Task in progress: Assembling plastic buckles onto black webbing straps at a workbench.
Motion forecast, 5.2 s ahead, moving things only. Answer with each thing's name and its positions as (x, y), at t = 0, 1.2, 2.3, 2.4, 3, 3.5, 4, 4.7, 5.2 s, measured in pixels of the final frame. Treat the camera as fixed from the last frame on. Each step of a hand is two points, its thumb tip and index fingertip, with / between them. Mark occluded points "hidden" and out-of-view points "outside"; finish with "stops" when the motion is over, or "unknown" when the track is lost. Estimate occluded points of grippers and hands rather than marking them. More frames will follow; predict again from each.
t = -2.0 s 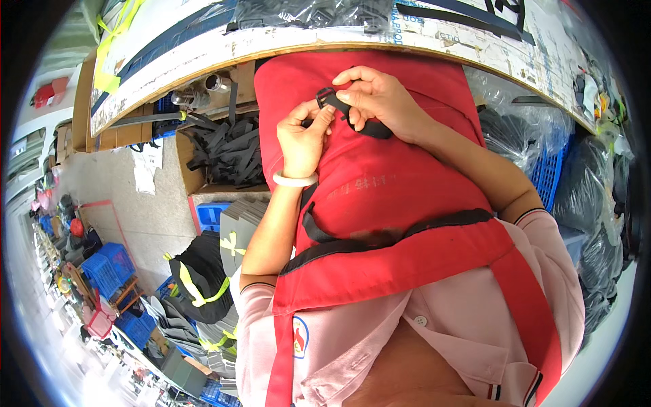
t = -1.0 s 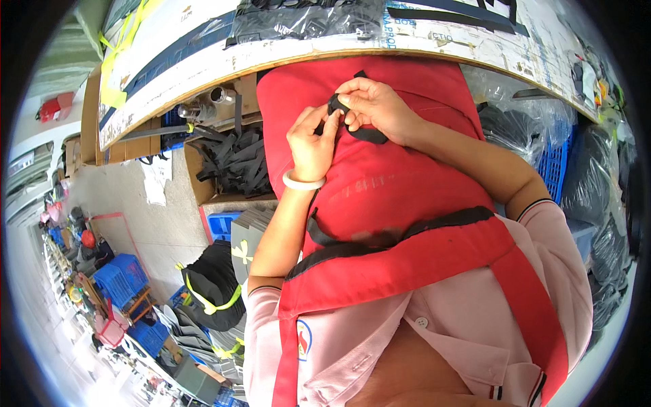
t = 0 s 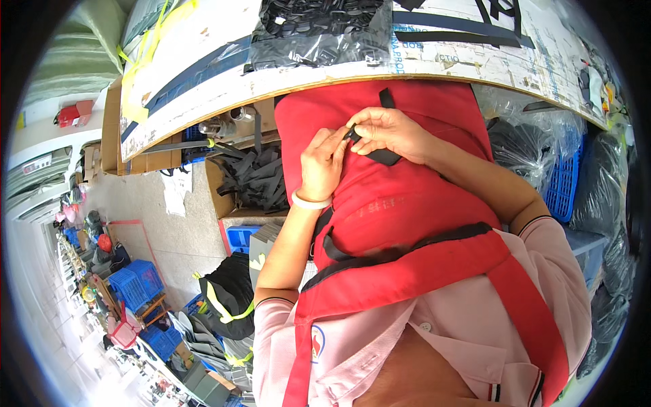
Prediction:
black webbing strap: (384, 156) (387, 102) (364, 135) (360, 132) (358, 134) (340, 164) (335, 165) (329, 178) hidden
black plastic buckle: (352, 133) (357, 136) (351, 128) (347, 128) (351, 127) (325, 165) (329, 152) (305, 187) hidden
black webbing strap: (458, 38) (458, 38) (458, 38) (458, 38) (458, 38) (458, 38) (458, 38) (458, 38) (453, 50)
left hand: (345, 141)/(347, 127) (348, 132)/(356, 131) (349, 129)/(355, 131) (347, 129)/(352, 130) (350, 132)/(351, 124) (321, 165)/(323, 157) (325, 155)/(323, 146) (292, 191)/(297, 182) (281, 183)/(278, 161)
right hand: (360, 131)/(349, 127) (365, 135)/(369, 135) (365, 126)/(361, 124) (361, 125)/(361, 125) (358, 121)/(363, 125) (349, 116)/(347, 123) (343, 142)/(349, 154) (347, 105)/(349, 112) (415, 76)/(413, 64)

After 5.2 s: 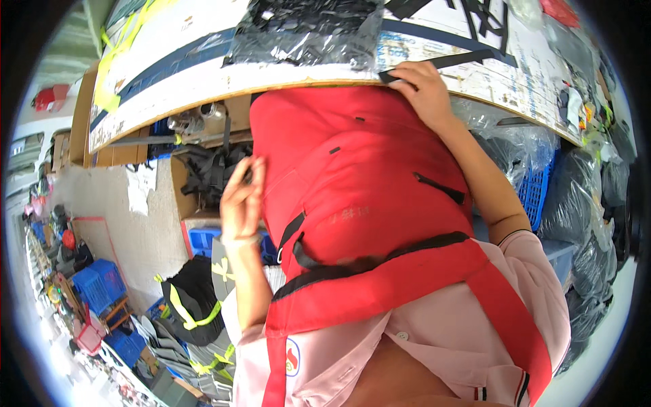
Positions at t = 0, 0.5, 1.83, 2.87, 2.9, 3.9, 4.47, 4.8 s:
black webbing strap: (437, 63) (343, 172) (321, 148) (218, 178) (204, 180) hidden hidden hidden
black plastic buckle: hidden (304, 142) (309, 137) (218, 194) (210, 193) hidden hidden hidden
handful of black plastic buckles: hidden hidden hidden hidden hidden (300, 15) (281, 15) (276, 16)
left hand: (250, 185)/(247, 162) (306, 152)/(315, 150) (303, 142)/(310, 135) (231, 201)/(227, 191) (220, 204)/(214, 194) (321, 27)/(315, 7) outside outside/(284, 2)
right hand: (396, 84)/(395, 73) (326, 153)/(326, 156) (327, 142)/(324, 138) (329, 126)/(327, 131) (329, 131)/(328, 136) (331, 138)/(332, 142) (332, 139)/(332, 142) (334, 125)/(334, 129)

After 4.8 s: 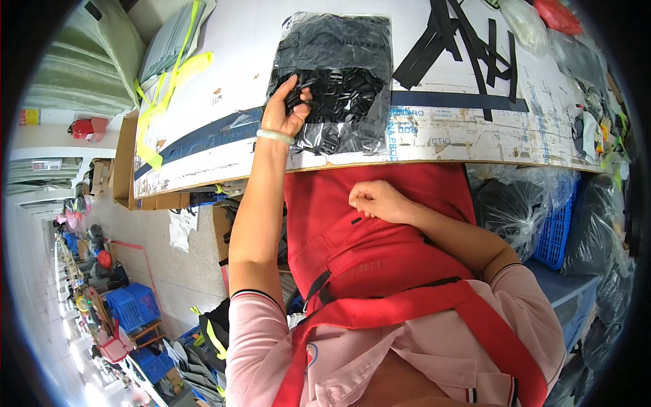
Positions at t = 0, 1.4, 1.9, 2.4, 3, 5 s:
handful of black plastic buckles: (294, 98) (349, 220) (343, 219) (360, 230) (355, 227) hidden
black plastic buckle: hidden (336, 208) (364, 194) (372, 209) (368, 208) hidden
left hand: (292, 76)/(300, 82) (336, 195)/(351, 196) (342, 195)/(351, 193) (370, 210)/(375, 203) (362, 210)/(370, 209) (384, 209)/(383, 201)
right hand: (354, 201)/(354, 203) (343, 208)/(336, 202) (372, 191)/(361, 186) (375, 198)/(366, 196) (468, 70)/(471, 61) outside

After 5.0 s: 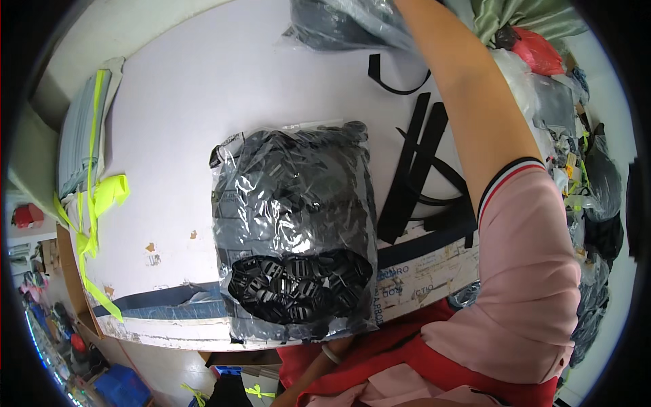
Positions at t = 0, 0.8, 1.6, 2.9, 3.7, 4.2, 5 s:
bundle of black webbing straps: hidden outside (451, 41) (414, 180) (414, 180) (414, 180) (424, 182)
left hand: (360, 319)/(355, 310) (350, 304)/(347, 296) (362, 316)/(363, 310) (361, 318)/(359, 313) (368, 308)/(367, 301) (363, 316)/(362, 310) (353, 323)/(358, 322)
right hand: outside outside outside (370, 16)/outside outside unknown

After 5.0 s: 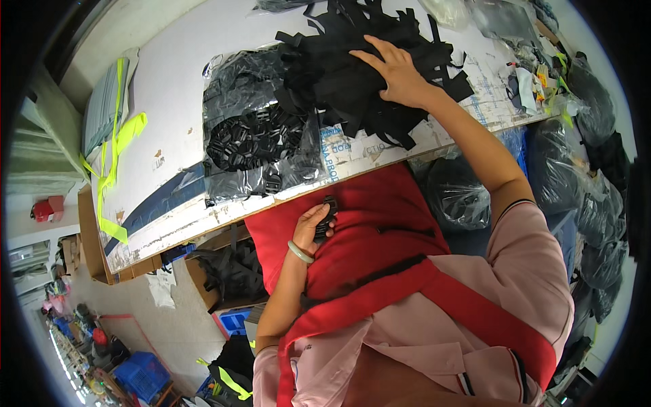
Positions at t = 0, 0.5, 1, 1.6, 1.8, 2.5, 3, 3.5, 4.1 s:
handful of black plastic buckles: (322, 224) (315, 231) (314, 247) (314, 247) (316, 246) (317, 245) (313, 249) (296, 247) (300, 249)
bundle of black webbing straps: (366, 71) (388, 106) stops
black webbing strap: hidden hidden hidden hidden hidden (396, 125) (412, 114) (342, 246) (327, 231)
black plastic buckle: (331, 205) (321, 208) (317, 221) (317, 221) (319, 221) (321, 221) (316, 218) (310, 222) (307, 222)
left hand: (325, 206)/(331, 208) (315, 212)/(322, 213) (312, 224)/(318, 223) (313, 225)/(319, 224) (316, 223)/(320, 223) (317, 223)/(322, 221) (318, 220)/(320, 217) (313, 231)/(310, 223) (310, 232)/(306, 224)
right hand: (385, 87)/(356, 54) (384, 98)/(401, 59) (400, 118)/(402, 107) (406, 128)/(407, 124) (408, 123)/(410, 121) (406, 134)/(411, 126) (423, 134)/(416, 128) (329, 228)/(333, 236) (321, 222)/(318, 225)

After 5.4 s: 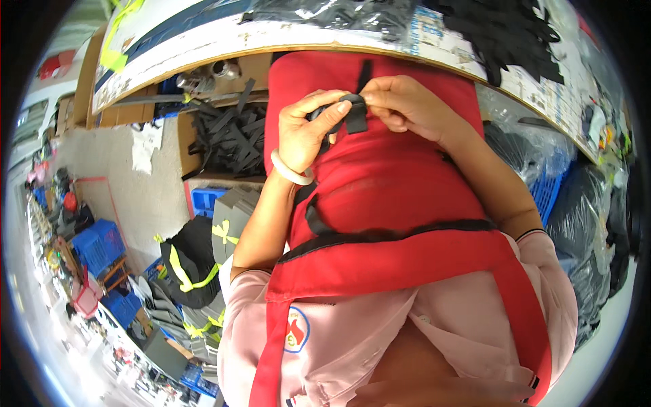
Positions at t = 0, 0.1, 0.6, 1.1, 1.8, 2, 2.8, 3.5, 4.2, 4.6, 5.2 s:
handful of black plastic buckles: (323, 140) (309, 155) (289, 165) (324, 144) (339, 141) (343, 140) (337, 108) (344, 129) (339, 139) (195, 202) (317, 149)
black webbing strap: (359, 102) (344, 104) hidden hidden hidden hidden hidden hidden hidden hidden hidden
black plastic buckle: (352, 104) (341, 118) hidden hidden hidden hidden hidden hidden hidden hidden hidden
black plastic buckle: hidden hidden (296, 140) (347, 115) (356, 121) (361, 116) (365, 87) (361, 98) (362, 109) (232, 150) hidden
black webbing strap: hidden hidden hidden hidden (497, 51) (506, 33) (411, 125) (369, 100) (362, 119) (254, 134) hidden
left hand: (346, 109)/(346, 97) (328, 124)/(329, 114) (277, 128)/(282, 119) (332, 121)/(340, 105) (354, 119)/(357, 119) (360, 115)/(364, 114) (365, 100)/(359, 89) (353, 96)/(361, 91) (350, 107)/(354, 101) (182, 173)/(183, 159) (320, 115)/(337, 107)
right hand: (368, 91)/(366, 104) (360, 84)/(357, 93) (314, 132)/(314, 137) (357, 105)/(357, 123) (504, 71)/(508, 59) (522, 63)/(526, 56) (395, 92)/(391, 107) (379, 98)/(376, 97) (370, 96)/(370, 111) (342, 108)/(341, 114) (345, 105)/(343, 115)

